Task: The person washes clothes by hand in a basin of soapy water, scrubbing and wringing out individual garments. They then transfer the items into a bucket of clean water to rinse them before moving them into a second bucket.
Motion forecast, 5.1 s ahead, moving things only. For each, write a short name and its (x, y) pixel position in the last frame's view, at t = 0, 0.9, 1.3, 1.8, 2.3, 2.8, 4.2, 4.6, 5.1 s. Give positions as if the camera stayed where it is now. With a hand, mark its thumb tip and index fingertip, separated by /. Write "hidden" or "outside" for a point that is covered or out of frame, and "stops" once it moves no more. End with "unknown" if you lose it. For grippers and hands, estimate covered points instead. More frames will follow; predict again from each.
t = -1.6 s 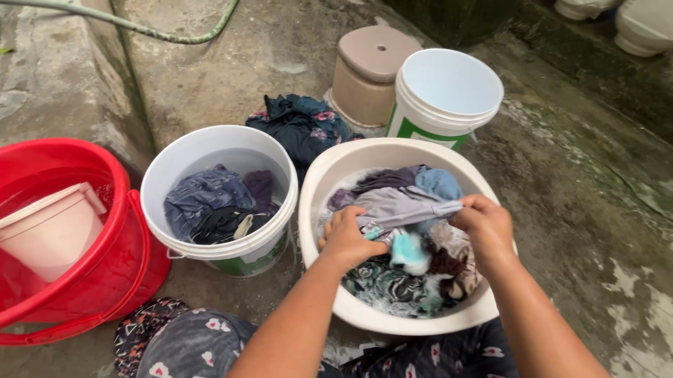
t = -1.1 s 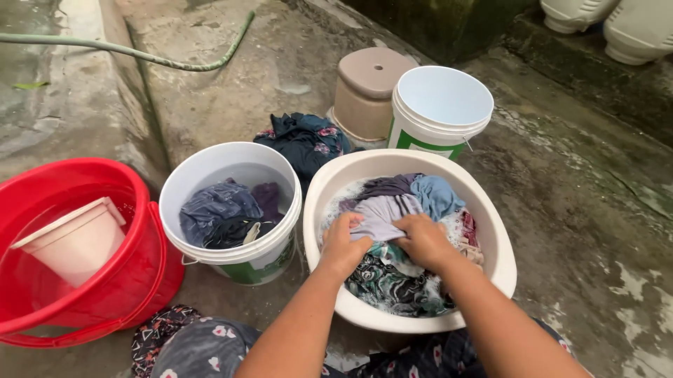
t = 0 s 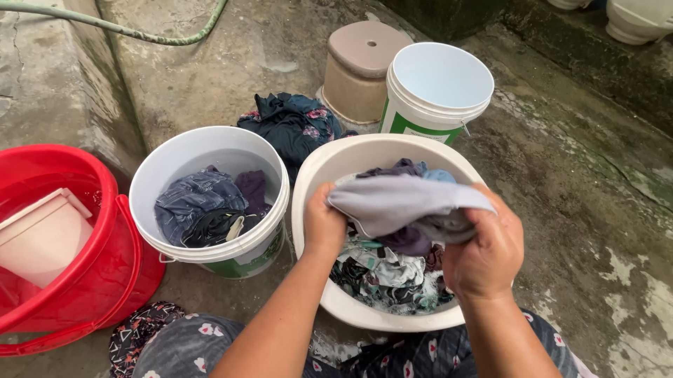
light lavender garment: (405, 206) (367, 191) (345, 195) (343, 191) (360, 182) (354, 190) (399, 198) (380, 215) (396, 215)
left hand: (341, 197)/(344, 200) (380, 256)/(357, 192) (367, 247)/(339, 224) (339, 228)/(337, 203) (361, 239)/(356, 186) (362, 238)/(347, 236) (384, 200)/(389, 182) (351, 170)/(386, 196) (405, 186)/(392, 188)
right hand: (471, 210)/(456, 207) (365, 215)/(378, 184) (353, 211)/(364, 203) (353, 205)/(361, 189) (380, 205)/(375, 187) (369, 216)/(370, 220) (441, 184)/(396, 180) (407, 197)/(407, 207) (409, 187)/(382, 187)

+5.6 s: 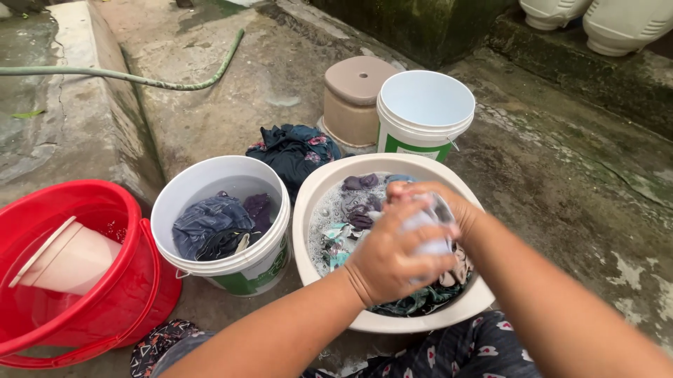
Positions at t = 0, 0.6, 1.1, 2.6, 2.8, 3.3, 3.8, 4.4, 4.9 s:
light lavender garment: (424, 226) (399, 214) (334, 181) (204, 228) stops
white and turquoise patterned garment: (339, 242) (339, 242) (339, 242) (340, 239) (341, 237) (348, 236) (341, 240) (357, 230) (352, 239)
left hand: (438, 268)/(452, 261) (425, 265)/(426, 260) (353, 200)/(356, 195) (333, 264)/(330, 234) (330, 253)/(320, 231) (345, 256)/(334, 227) (331, 256)/(329, 252) (345, 229)/(340, 224) (359, 269)/(338, 225)
right hand: (401, 192)/(397, 193) (362, 209)/(369, 204) (372, 175)/(359, 186) (336, 248)/(339, 226) (345, 247)/(350, 232) (356, 250)/(348, 232) (344, 251)/(346, 234) (370, 235)/(379, 229) (358, 251)/(359, 240)

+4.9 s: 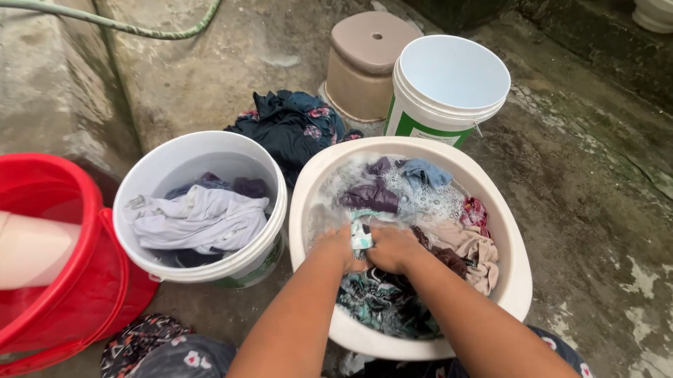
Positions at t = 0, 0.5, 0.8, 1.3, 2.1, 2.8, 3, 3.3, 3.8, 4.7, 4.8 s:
white and turquoise patterned garment: (361, 234) (363, 234) (367, 226) (445, 165) (423, 172) (380, 229) (382, 227) (398, 227) (405, 192) (473, 203) (463, 207)
left hand: (367, 270)/(346, 217) (347, 249)/(346, 217) (384, 254)/(347, 199) (371, 222)/(354, 204) (385, 173)/(383, 122) (355, 215)/(379, 215) (352, 211)/(382, 207) (374, 202)/(402, 205) (398, 166)/(383, 160) (490, 254)/(492, 261) (478, 266)/(482, 269)
right hand: (368, 250)/(368, 235) (368, 250)/(379, 235) (377, 223)/(376, 225) (556, 132)/(529, 128) (429, 177)/(417, 172) (405, 229)/(402, 194) (423, 229)/(400, 198) (422, 191)/(395, 197) (429, 171)/(408, 168) (410, 175)/(399, 180) (400, 187)/(391, 194)

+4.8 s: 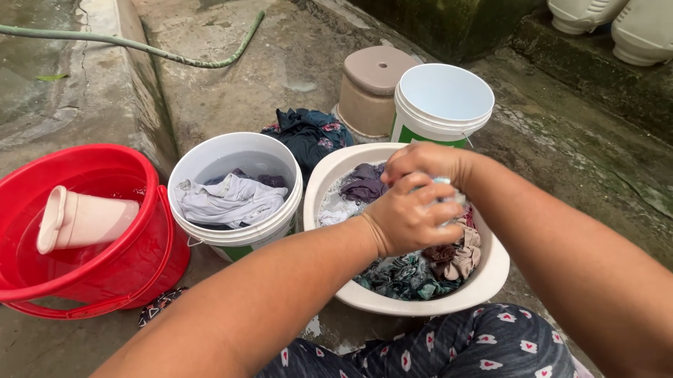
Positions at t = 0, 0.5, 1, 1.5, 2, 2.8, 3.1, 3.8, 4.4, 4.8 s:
white and turquoise patterned garment: (444, 193) (397, 168) (256, 166) stops
dark purple garment: (362, 186) (362, 186) (362, 186) (362, 186) (360, 182) (394, 201) (386, 195) (380, 190) (396, 196) (378, 206)
left hand: (449, 230)/(452, 233) (403, 186)/(410, 174) (320, 189)/(313, 163) (366, 240)/(357, 205) (344, 238)/(344, 222) (371, 220)/(356, 203) (374, 235)/(356, 208) (374, 239)/(363, 201) (371, 209)/(351, 190) (365, 219)/(343, 191)
right hand: (393, 177)/(387, 183) (392, 132)/(375, 144) (383, 208)/(393, 176) (375, 232)/(374, 211) (379, 230)/(380, 225) (445, 204)/(428, 196) (385, 226)/(386, 211) (383, 226)/(386, 216) (452, 175)/(466, 170) (415, 209)/(418, 193)

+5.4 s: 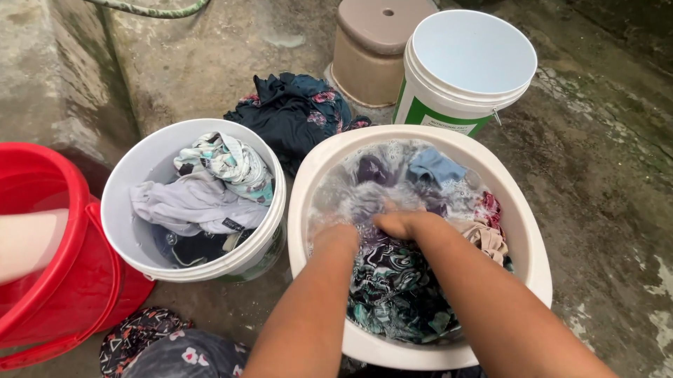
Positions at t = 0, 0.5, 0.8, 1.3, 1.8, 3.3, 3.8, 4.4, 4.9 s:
dark purple garment: (366, 208) (382, 206) (403, 227) (403, 229) (400, 227) (382, 210) (382, 205) (375, 213) (381, 204)
left hand: (354, 238)/(346, 235) (375, 211)/(360, 200) (374, 227)/(364, 202) (372, 228)/(371, 227) (366, 251)/(373, 237) (369, 240)/(366, 212) (363, 229)/(365, 200) (361, 243)/(362, 240) (352, 217)/(350, 188)
right hand: (374, 221)/(384, 197) (388, 222)/(396, 215) (431, 235)/(437, 232) (422, 239)/(426, 240) (433, 243)/(423, 235) (402, 226)/(392, 209) (404, 223)/(389, 206) (390, 236)/(391, 238) (417, 216)/(406, 195)

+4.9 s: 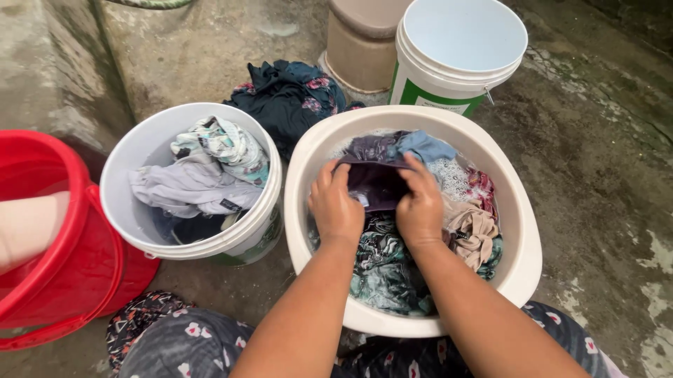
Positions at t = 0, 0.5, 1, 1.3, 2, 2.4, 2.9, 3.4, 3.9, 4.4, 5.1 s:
dark purple garment: (374, 183) (370, 178) (366, 183) (375, 187) (414, 132) (392, 205) (372, 228) (403, 229) (377, 212) (431, 229) (376, 199)
left hand: (347, 196)/(344, 168) (361, 213)/(355, 179) (353, 214)/(354, 185) (344, 197)/(339, 166) (424, 102)/(430, 75) (337, 208)/(333, 206) (330, 188)/(363, 194) (439, 183)/(435, 201) (365, 173)/(347, 170) (460, 301)/(468, 299) (402, 278)/(409, 277)
right hand: (410, 193)/(399, 173) (381, 208)/(379, 178) (377, 205)/(377, 200) (422, 188)/(407, 180) (372, 203)/(372, 162) (408, 214)/(411, 177) (364, 251)/(385, 215) (391, 195)/(361, 212) (420, 199)/(390, 198) (363, 190)/(368, 188) (348, 162)/(361, 161)

